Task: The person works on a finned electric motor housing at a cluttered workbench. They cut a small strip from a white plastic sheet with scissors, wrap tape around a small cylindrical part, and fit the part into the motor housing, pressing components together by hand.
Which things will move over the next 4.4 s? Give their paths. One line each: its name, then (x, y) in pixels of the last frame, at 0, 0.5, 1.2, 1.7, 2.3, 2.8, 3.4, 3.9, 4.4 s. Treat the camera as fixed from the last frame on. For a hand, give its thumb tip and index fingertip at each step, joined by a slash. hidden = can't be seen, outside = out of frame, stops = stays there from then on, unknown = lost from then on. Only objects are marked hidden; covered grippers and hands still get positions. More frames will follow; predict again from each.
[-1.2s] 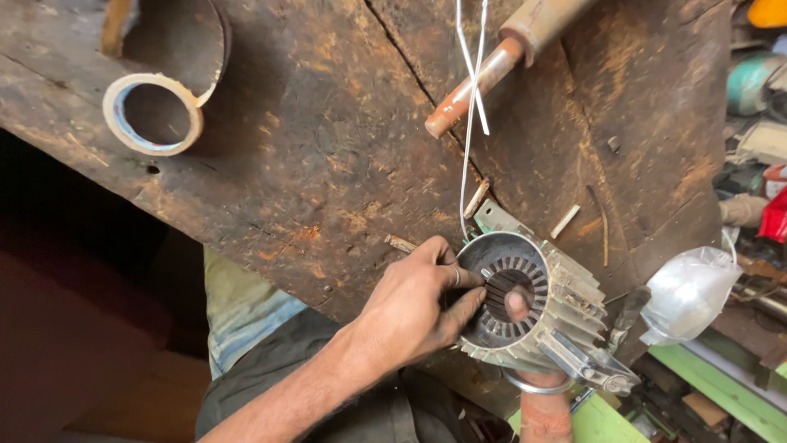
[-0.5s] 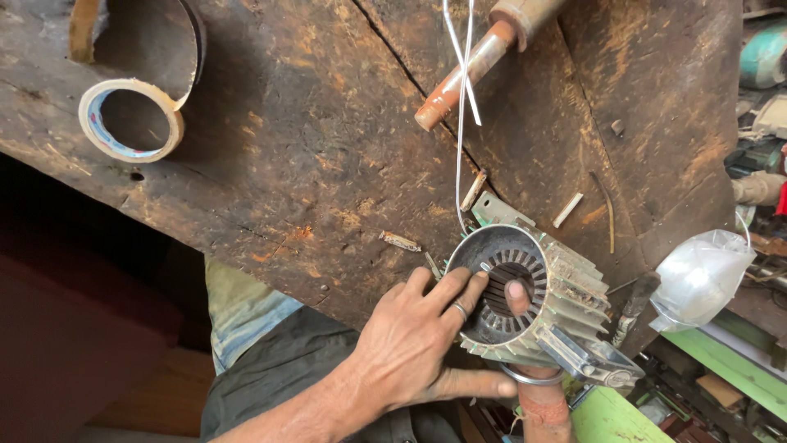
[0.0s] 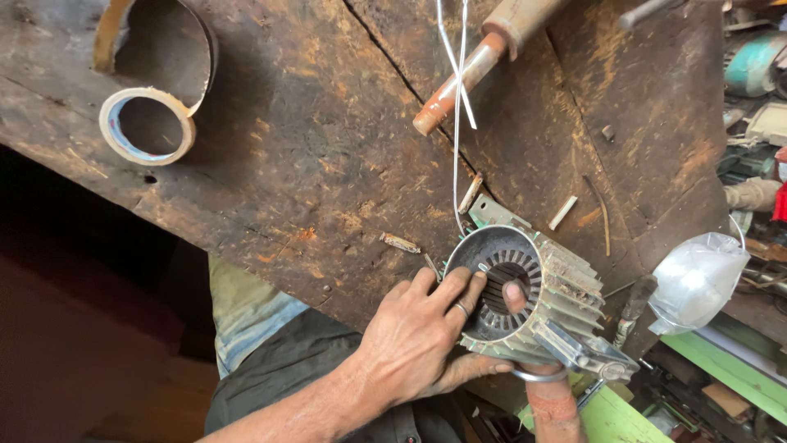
finned electric motor housing: (529, 298) (523, 293) outside outside outside (597, 414) (526, 411) outside outside
left hand: (506, 375)/(475, 275) (500, 376)/(471, 265) (492, 104)/(451, 176) (500, 75)/(462, 143) (499, 76)/(474, 143) (492, 157)/(455, 209) (416, 233)/(413, 203) (418, 242)/(416, 222) (420, 245)/(409, 220)
right hand: (511, 294)/(523, 276) (494, 267)/(510, 248) (431, 300)/(448, 294) (444, 274)/(458, 262) (428, 272)/(445, 255) (463, 294)/(520, 283) (454, 280)/(446, 236) (456, 278)/(445, 239) (469, 280)/(458, 239)

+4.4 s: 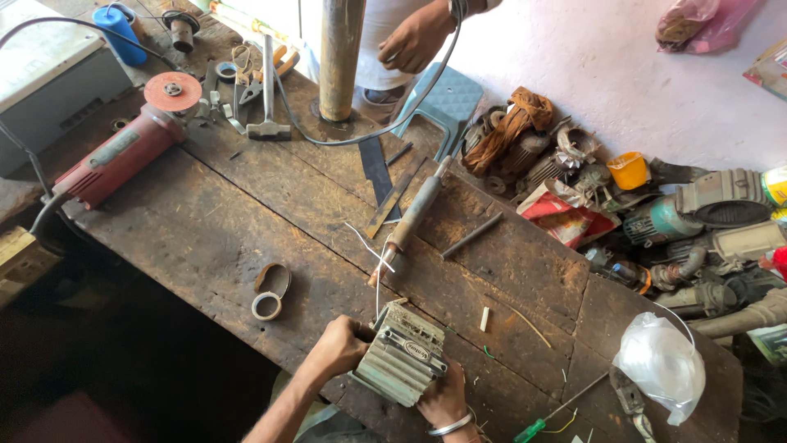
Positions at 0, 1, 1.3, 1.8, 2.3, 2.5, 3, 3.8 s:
finned electric motor housing: (401, 353) (402, 355) (403, 357) (405, 358) (401, 356) (374, 320) stops
small white plastic piece: hidden hidden hidden hidden (441, 361) (493, 356) (422, 396) (407, 425)
left hand: (388, 342)/(384, 337) (389, 347)/(390, 340) (386, 344)/(392, 348) (374, 324)/(382, 327) (366, 323)/(359, 349) (319, 284)/(317, 314) (424, 405)/(418, 374) (403, 401)/(402, 417)
right hand: (419, 354)/(406, 334) (438, 339)/(409, 329) (439, 336)/(405, 328) (408, 370)/(408, 340) (445, 372)/(453, 367) (505, 376)/(498, 371) (446, 410)/(440, 396) (419, 442)/(417, 430)

